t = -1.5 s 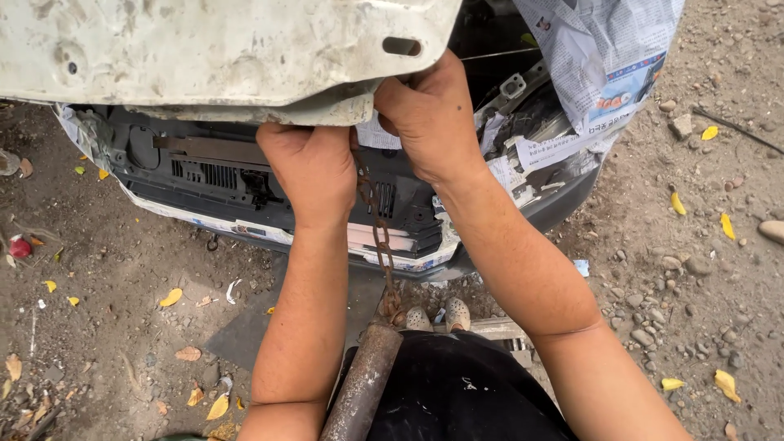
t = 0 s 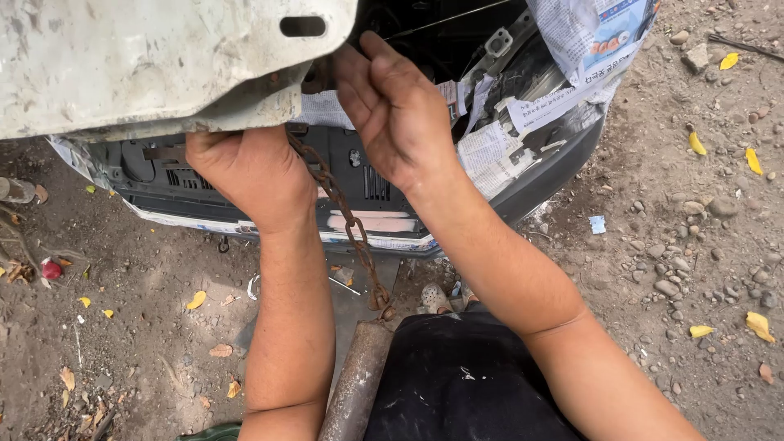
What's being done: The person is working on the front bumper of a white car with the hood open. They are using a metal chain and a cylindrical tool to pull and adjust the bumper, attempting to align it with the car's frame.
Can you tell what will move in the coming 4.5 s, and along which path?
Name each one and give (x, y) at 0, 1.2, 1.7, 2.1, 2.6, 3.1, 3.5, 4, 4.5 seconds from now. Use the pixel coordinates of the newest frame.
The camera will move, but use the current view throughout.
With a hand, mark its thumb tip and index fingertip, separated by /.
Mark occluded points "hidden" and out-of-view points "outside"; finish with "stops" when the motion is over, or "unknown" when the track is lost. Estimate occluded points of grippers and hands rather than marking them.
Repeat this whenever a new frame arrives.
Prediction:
right hand: (382, 65)/(365, 37) (330, 95)/(321, 66) (304, 87)/(304, 75) (305, 83)/(296, 72) (304, 82)/(292, 80) (301, 88)/(288, 83) (300, 85)/(288, 85) (305, 82)/(292, 96) (302, 88)/(285, 82)

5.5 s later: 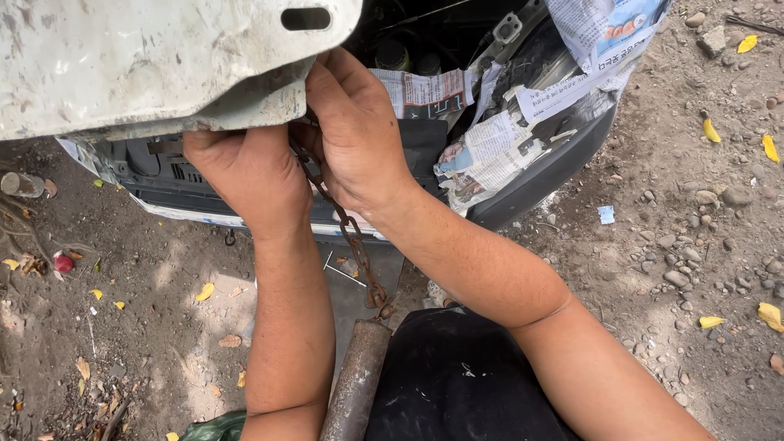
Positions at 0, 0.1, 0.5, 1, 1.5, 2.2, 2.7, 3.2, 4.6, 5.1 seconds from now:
rusty chain with cylindrical metal puller: (377, 295) (376, 296) (371, 296) (372, 295) (379, 295) (371, 289) (369, 281) (369, 279) (330, 304) (327, 320)
left hand: (274, 85)/(260, 76) (276, 90)/(260, 81) (306, 108)/(280, 102) (353, 145)/(265, 98) (317, 95)/(263, 62) (309, 93)/(259, 61) (292, 108)/(283, 71) (292, 88)/(278, 64) (288, 109)/(271, 59) (278, 117)/(261, 69)
right hand: (311, 64)/(289, 56) (312, 63)/(292, 61) (315, 64)/(293, 59) (314, 58)/(293, 62) (314, 68)/(290, 58) (322, 70)/(303, 55) (321, 83)/(307, 66) (325, 86)/(308, 88) (303, 96)/(307, 48) (320, 89)/(290, 76)

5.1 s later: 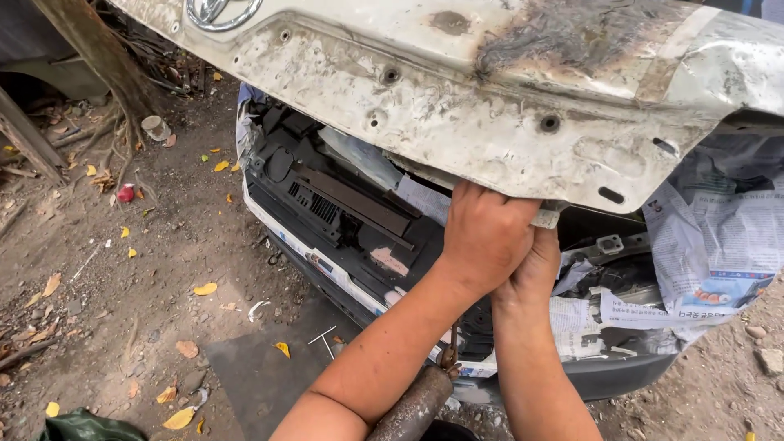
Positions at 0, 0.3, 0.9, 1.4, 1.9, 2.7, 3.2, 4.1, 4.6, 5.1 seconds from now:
rusty chain with cylindrical metal puller: (448, 358) (448, 357) (481, 355) (522, 352) (520, 349) (513, 348) stops
left hand: (526, 211)/(544, 184) (524, 206)/(540, 177) (547, 227)/(560, 197) (529, 199)/(558, 176) (525, 203)/(551, 179) (534, 194)/(563, 170) (537, 196)/(539, 180) (525, 194)/(542, 181) (527, 195)/(543, 182) (531, 196)/(545, 181)
right hand: (542, 206)/(520, 185) (538, 199)/(520, 180) (558, 207)/(551, 189) (546, 188)/(541, 180) (544, 198)/(543, 189) (513, 191)/(513, 183) (528, 203)/(514, 192) (527, 199)/(513, 186) (522, 198)/(505, 188) (525, 199)/(512, 184)

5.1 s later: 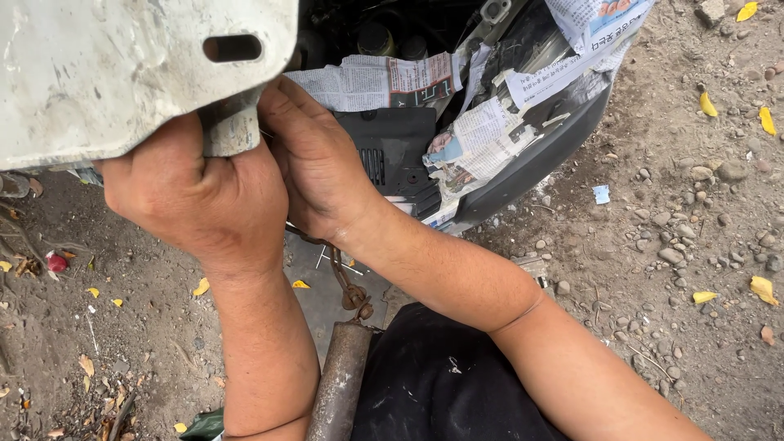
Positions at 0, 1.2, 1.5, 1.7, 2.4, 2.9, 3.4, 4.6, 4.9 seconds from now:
rusty chain with cylindrical metal puller: (354, 298) (353, 297) (354, 295) (355, 295) (354, 296) (356, 294) (353, 294) (338, 317) (323, 326)
left hand: (226, 102)/(210, 71) (225, 105)/(209, 76) (217, 104)/(202, 70) (218, 104)/(200, 67) (214, 101)/(195, 64) (219, 102)/(199, 57) (216, 98)/(196, 60) (248, 101)/(206, 71) (238, 116)/(198, 74)
right hand: (269, 92)/(241, 82) (272, 96)/(249, 80) (263, 99)/(241, 83) (261, 98)/(240, 81) (266, 93)/(241, 95) (262, 90)/(240, 94) (267, 87)/(239, 80) (276, 94)/(255, 67) (304, 65)/(274, 47)

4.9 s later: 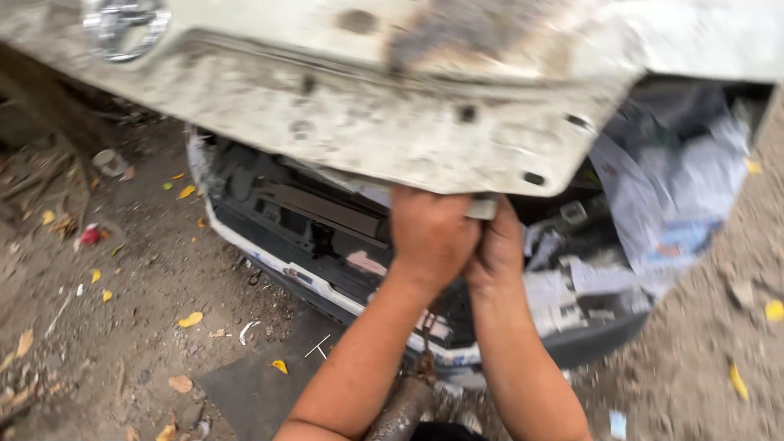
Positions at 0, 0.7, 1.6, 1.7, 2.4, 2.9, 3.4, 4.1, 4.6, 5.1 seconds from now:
left hand: (472, 199)/(475, 171) (472, 186)/(475, 162) (464, 186)/(469, 156) (464, 187)/(469, 155) (466, 180)/(470, 149) (467, 182)/(470, 151) (470, 180)/(473, 151) (473, 181)/(478, 148) (470, 178)/(476, 148) (468, 185)/(474, 148)
right hand: (497, 187)/(477, 168) (498, 166)/(470, 142) (501, 175)/(476, 153) (499, 173)/(475, 152) (497, 163)/(473, 142) (500, 168)/(473, 147) stops

